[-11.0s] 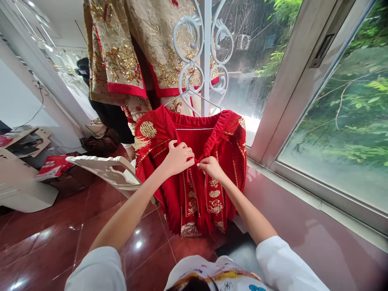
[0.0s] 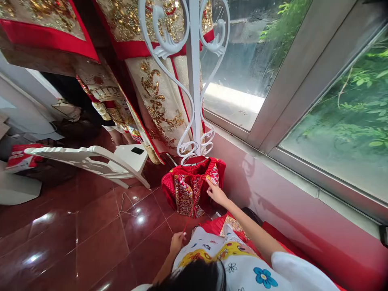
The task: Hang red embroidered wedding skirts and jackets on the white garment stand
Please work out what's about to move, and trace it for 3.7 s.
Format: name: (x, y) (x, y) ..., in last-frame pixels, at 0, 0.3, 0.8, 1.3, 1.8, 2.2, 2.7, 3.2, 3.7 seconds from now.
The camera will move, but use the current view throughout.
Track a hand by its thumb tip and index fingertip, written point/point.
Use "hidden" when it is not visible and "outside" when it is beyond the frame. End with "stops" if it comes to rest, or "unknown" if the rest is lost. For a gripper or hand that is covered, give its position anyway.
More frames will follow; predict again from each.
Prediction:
left hand: (192, 228)/(188, 238) (190, 211)/(191, 203) (202, 181)/(202, 177) (201, 187)/(202, 184) (200, 188)/(201, 191) (197, 184)/(199, 187) (201, 188)/(204, 190) (186, 191)/(187, 196) (177, 174)/(164, 170)
right hand: (209, 191)/(206, 180) (205, 193)/(203, 187) unknown

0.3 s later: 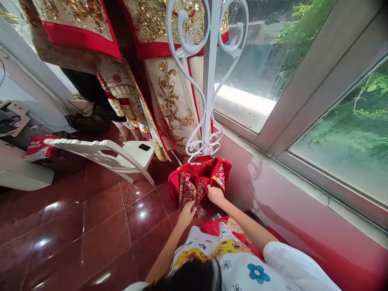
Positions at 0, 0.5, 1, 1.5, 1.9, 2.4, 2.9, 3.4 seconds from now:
left hand: (195, 208)/(196, 201) (208, 181)/(208, 177) (207, 186)/(208, 183) (207, 187)/(207, 190) (204, 183)/(205, 186) (207, 186)/(210, 189) (193, 188)/(193, 194) (184, 171)/(172, 167)

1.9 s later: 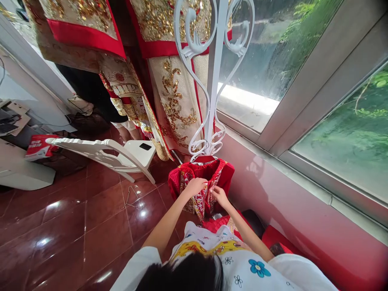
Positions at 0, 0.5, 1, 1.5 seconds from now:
left hand: (206, 184)/(207, 187) (209, 187)/(212, 190) (195, 189)/(195, 194) (186, 172)/(174, 168)
right hand: (209, 192)/(209, 196) (212, 187)/(215, 192) (214, 203)/(218, 206) (219, 165)/(224, 159)

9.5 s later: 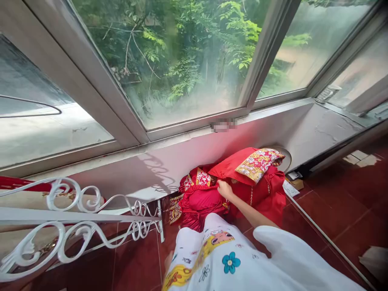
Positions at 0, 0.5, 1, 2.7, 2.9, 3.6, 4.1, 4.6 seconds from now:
red skirt with silver and gold patterned panels: (199, 202) (180, 216) (132, 250) outside hidden outside outside outside

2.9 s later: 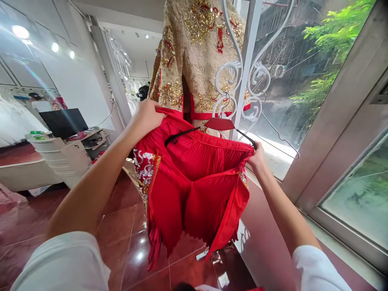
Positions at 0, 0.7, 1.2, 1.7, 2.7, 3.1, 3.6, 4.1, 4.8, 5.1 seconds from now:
red skirt with silver and gold patterned panels: (191, 186) (208, 196) (230, 191) (233, 193) (215, 185) (216, 184) (207, 189) (203, 189) (193, 183) (192, 188)
red and black hanger: (219, 124) (215, 122) (222, 125) (220, 125) (214, 123) (218, 124) (218, 124) (218, 124) (210, 120) (210, 120)
left hand: (165, 113)/(161, 114) (241, 132)/(238, 127) (247, 124)/(242, 128) (249, 123)/(245, 123) (239, 127)/(240, 126) (195, 145)/(186, 131) (171, 131)/(177, 138) (168, 126)/(161, 134) (161, 106)/(151, 113) (165, 114)/(159, 116)
right hand: (253, 139)/(253, 145) (259, 143)/(256, 148) (289, 147)/(290, 129) (263, 114)/(257, 110) (272, 159)/(279, 166) (254, 128)/(250, 135) (254, 137)/(242, 145) (242, 147)/(241, 150) (210, 123)/(224, 129) (210, 124)/(222, 128)

